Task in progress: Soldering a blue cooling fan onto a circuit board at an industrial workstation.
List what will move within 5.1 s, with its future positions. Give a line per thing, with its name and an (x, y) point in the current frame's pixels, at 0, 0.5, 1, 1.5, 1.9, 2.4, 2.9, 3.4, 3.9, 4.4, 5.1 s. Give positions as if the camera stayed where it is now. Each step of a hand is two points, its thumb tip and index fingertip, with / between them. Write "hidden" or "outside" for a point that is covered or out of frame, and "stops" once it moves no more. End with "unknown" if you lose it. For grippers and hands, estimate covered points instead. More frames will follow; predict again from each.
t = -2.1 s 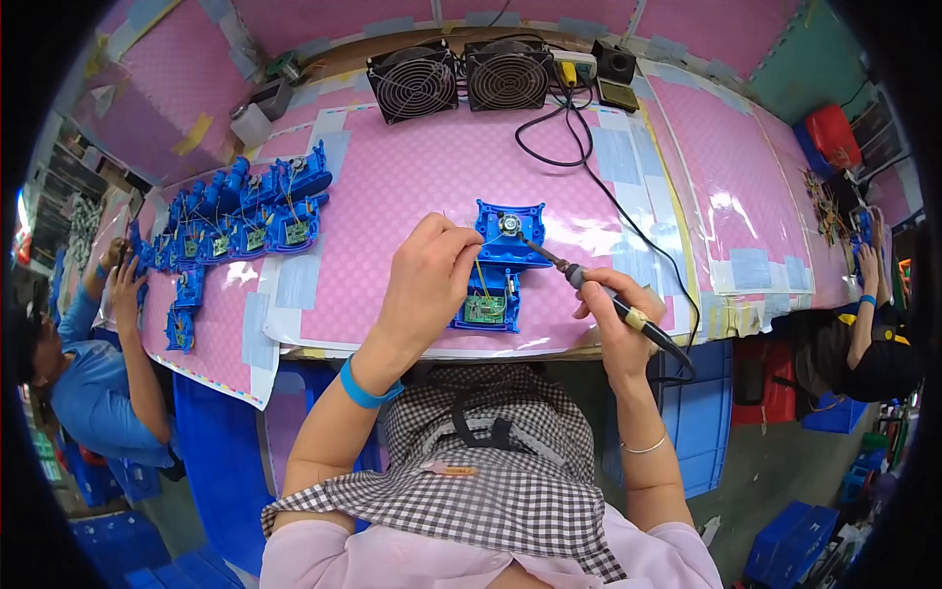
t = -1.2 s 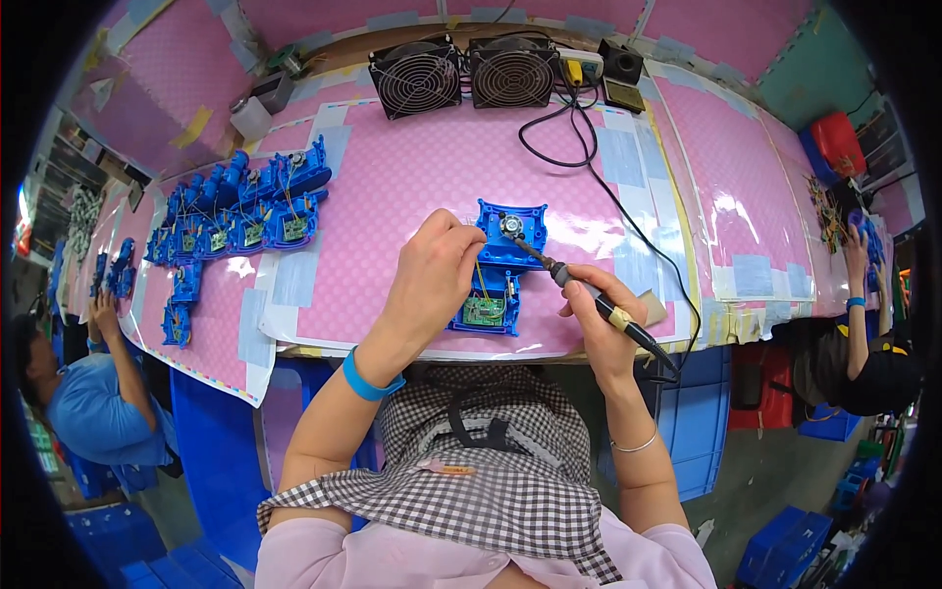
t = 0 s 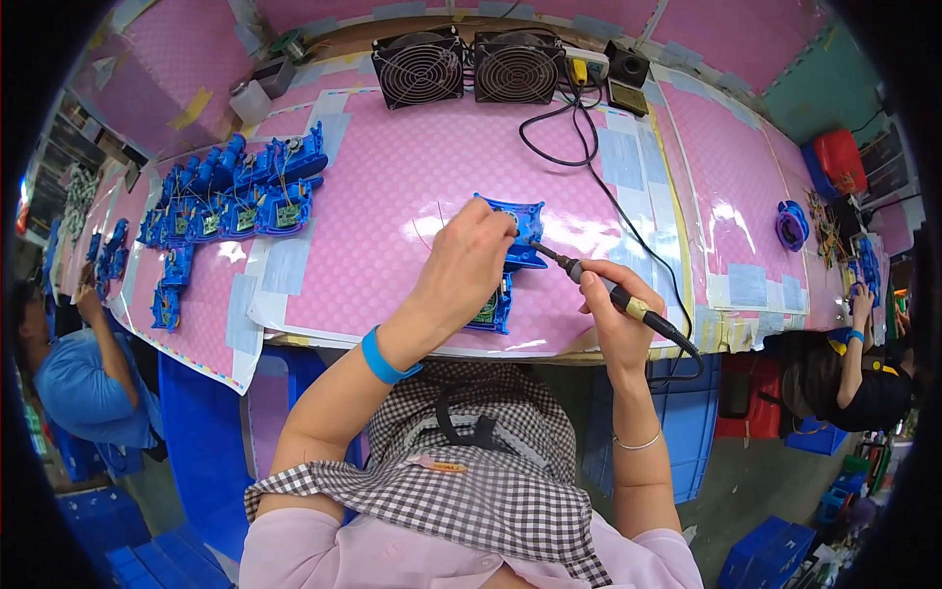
soldering iron: (603, 287) (604, 288) (605, 290) (604, 289) (608, 292) (614, 292) (617, 287) (592, 291) (586, 290) (595, 295) (642, 242)
blue housing assembly with circuit board: (503, 268) (503, 268) (503, 268) (503, 268) (503, 268) (503, 268) (503, 268) (503, 268) (503, 268) (503, 268) (488, 247)
thin solder wire: (440, 215) (464, 229) (504, 243) (510, 243) (511, 243) (508, 243) (442, 230) (488, 238) (489, 237) (491, 236) hidden
left hand: (507, 240)/(510, 234) (469, 229)/(459, 228) (506, 247)/(503, 242) (507, 248)/(503, 246) (508, 249)/(504, 242) (506, 248)/(504, 246) (458, 227)/(449, 222) (489, 240)/(488, 232) (489, 240)/(487, 234) (488, 240)/(488, 234) (503, 279)/(490, 279)
right hand: (587, 276)/(588, 261) (591, 278)/(590, 263) (590, 279)/(590, 264) (589, 279)/(589, 264) (592, 283)/(593, 268) (603, 282)/(603, 267) (606, 283)/(608, 264) (572, 280)/(575, 263) (567, 281)/(569, 264) (579, 284)/(580, 270) (639, 244)/(636, 224)

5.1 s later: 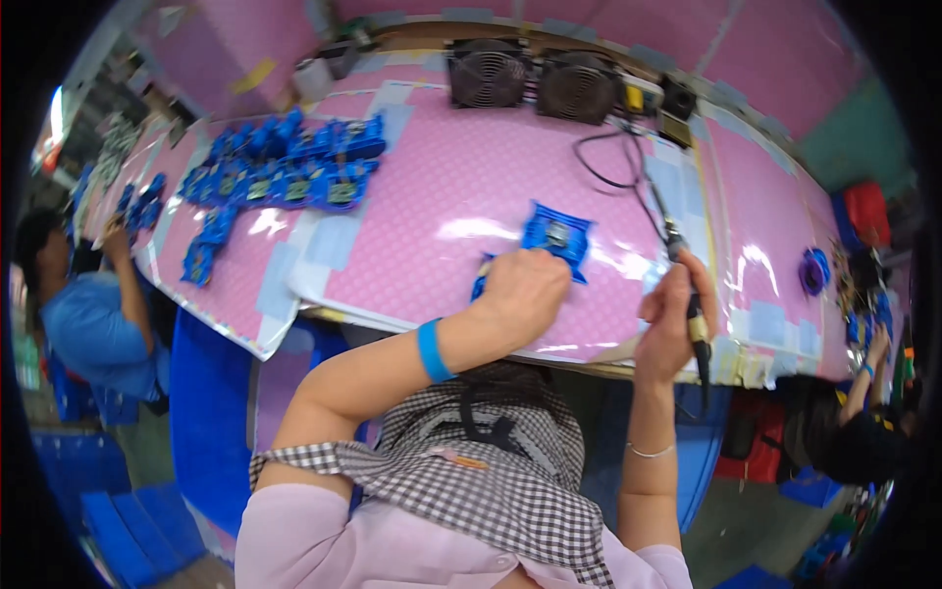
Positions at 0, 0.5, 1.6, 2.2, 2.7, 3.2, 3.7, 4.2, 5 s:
soldering iron: (681, 268) (738, 321) (810, 284) (664, 242) (661, 230) (608, 242) (657, 296) (608, 312) (629, 312)
blue housing assembly with circuit board: (548, 250) (262, 254) (246, 247) stops
blue and purple housing half with round component: (814, 271) (814, 271) (804, 255) (599, 243) (590, 237) (561, 214) (548, 243) stops
blue housing half with circuit board: hidden hidden (803, 242) (565, 292) (541, 321) (474, 298) (526, 308) stops
left hand: (547, 286)/(535, 285) (265, 273)/(261, 259) (479, 275)/(489, 287) (511, 245)/(500, 247) (517, 312)/(489, 314) (442, 298)/(415, 313) (455, 250)/(451, 261) (512, 251)/(515, 243) (525, 253)/(530, 247)
right hand: (679, 269)/(679, 251) (739, 322)/(738, 306) (800, 271)/(813, 269) (621, 249)/(645, 240) (625, 221)/(644, 224) (582, 254)/(591, 240) (647, 316)/(637, 297) (589, 306)/(594, 291) (611, 308)/(617, 291)

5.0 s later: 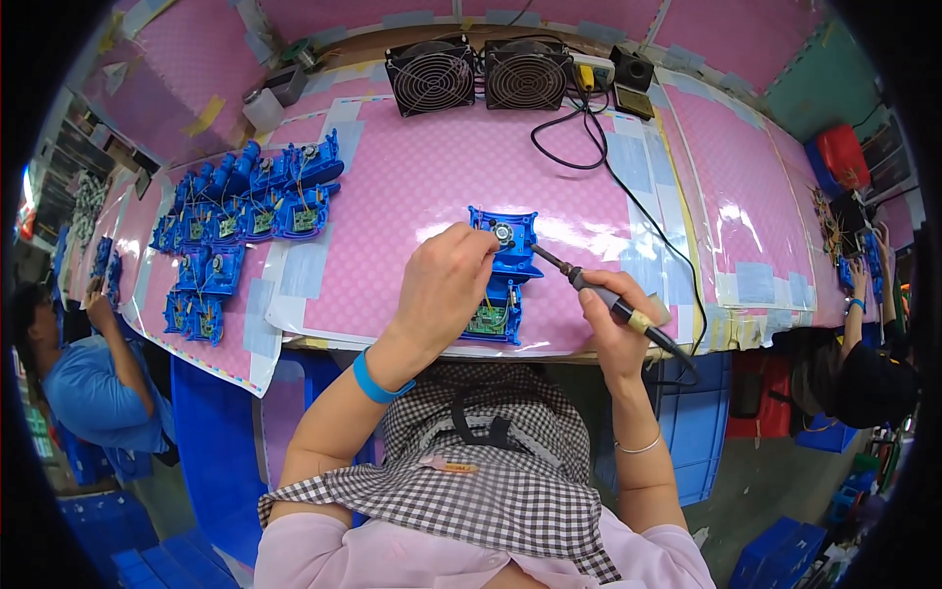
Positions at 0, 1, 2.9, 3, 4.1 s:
left hand: (487, 253)/(491, 246) (462, 233)/(455, 226) (504, 258)/(501, 251) stops

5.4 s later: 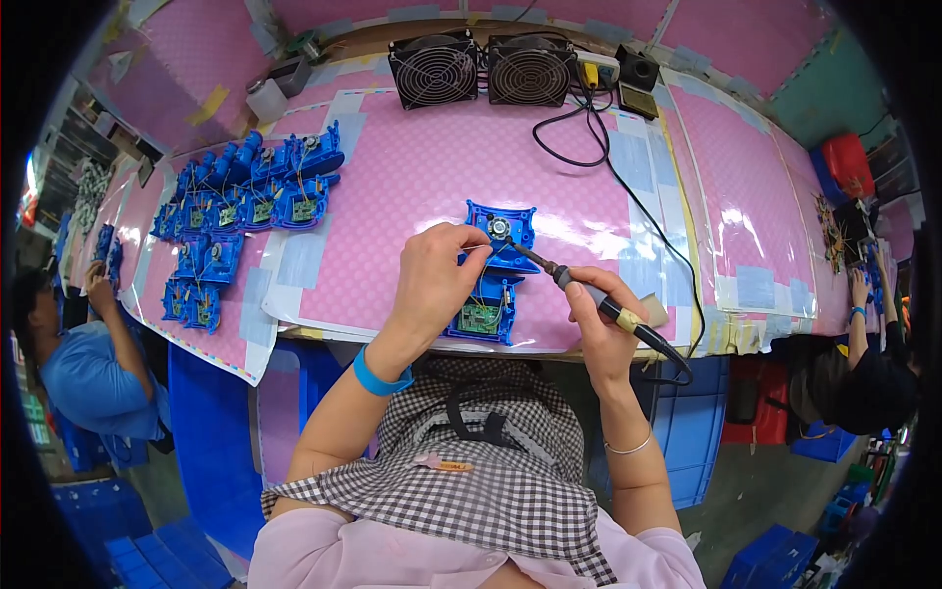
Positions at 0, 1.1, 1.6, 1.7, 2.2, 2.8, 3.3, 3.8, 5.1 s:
soldering iron: (592, 294) (632, 288) (504, 289) (480, 294) (288, 286) (795, 239) (785, 235) (608, 257) (619, 277)
blue and purple housing half with round component: (502, 236) (502, 236) (479, 232) (446, 239) (255, 255) stops
blue housing half with circuit board: (483, 312) (483, 312) (460, 305) (433, 313) (259, 310) stops
blue housing assembly with circuit board: hidden (790, 217) (790, 217) (790, 217) (790, 217) (809, 216) (791, 205) (551, 255) (504, 278)
left hand: (486, 250)/(481, 240) (492, 246)/(487, 237) (376, 232)/(382, 240) (316, 266)/(323, 279) (281, 350)/(255, 334) (282, 303)/(301, 319) (318, 309)/(345, 308) (473, 300)/(470, 301) (403, 257)/(402, 274)
right hand: (569, 288)/(573, 273) (621, 283)/(617, 267) (469, 342)/(492, 307) (443, 351)/(460, 316) (277, 339)/(283, 305) (782, 219)/(803, 230) (764, 222)/(791, 225) (550, 295)/(594, 271) (584, 289)/(593, 275)

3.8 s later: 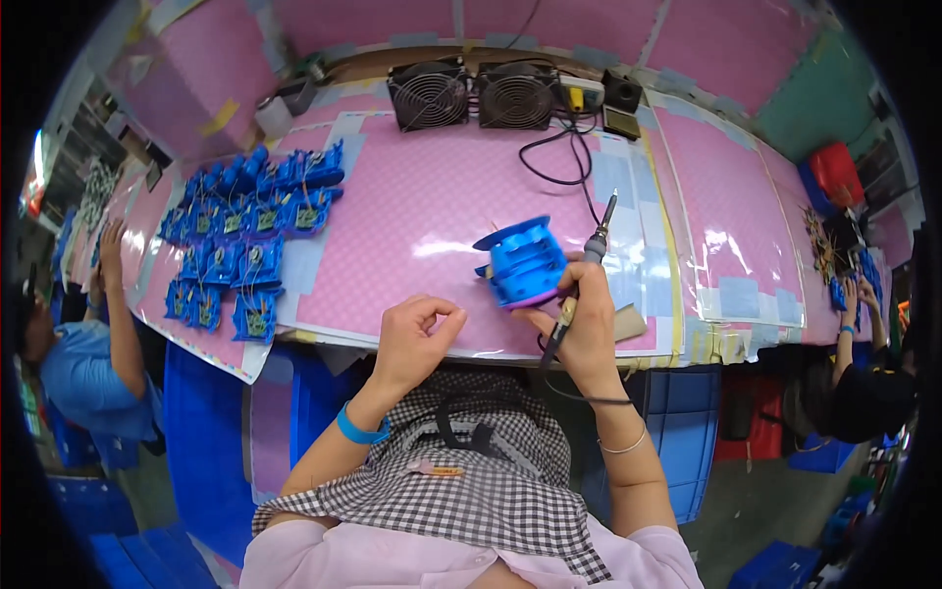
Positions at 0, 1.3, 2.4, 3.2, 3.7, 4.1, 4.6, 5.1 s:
soldering iron: (584, 272) (591, 288) (567, 321) (586, 314) stops
blue housing assembly with circuit board: (523, 265) (481, 286) stops
left hand: (457, 313)/(455, 315) (392, 270)/(391, 286) (462, 264)/(466, 258) (493, 269)/(494, 267) (496, 263)/(502, 269) (440, 240)/(440, 237) (479, 262)/(468, 259) (498, 274)/(495, 265)
right hand: (530, 309)/(571, 285) (557, 299)/(567, 288) (558, 306)/(548, 294) (572, 306)/(570, 292) stops

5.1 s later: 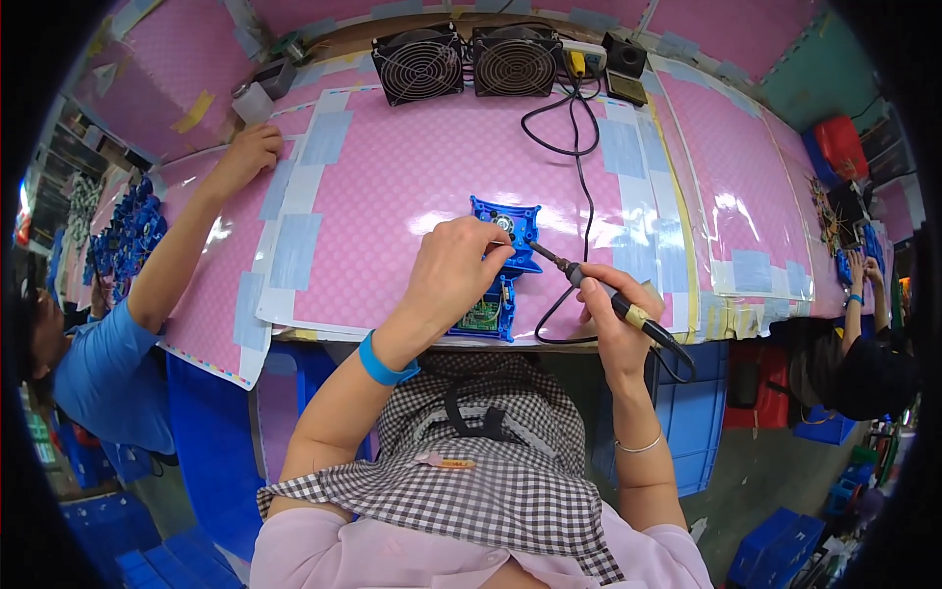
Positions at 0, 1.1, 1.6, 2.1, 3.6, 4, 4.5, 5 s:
soldering iron: (602, 292) (608, 298) (613, 296) (615, 294) (612, 290) (753, 273) (631, 282) (618, 225)
thin solder wire: (500, 244) (505, 245) (505, 245) hidden hidden hidden (470, 250) (448, 297)
left hand: (507, 249)/(503, 239) (511, 252)/(505, 248) (510, 251)/(504, 247) (452, 227)/(444, 226) (485, 247)/(486, 235) (484, 247)/(486, 238) (490, 245)/(490, 234) (473, 279)/(462, 264)
right hand: (586, 283)/(583, 268) (593, 288)/(591, 271) (598, 291)/(600, 274) (598, 287)/(599, 270) (595, 286)/(598, 264) (744, 265)/(744, 245) (617, 275)/(615, 260) (608, 225)/(610, 206)

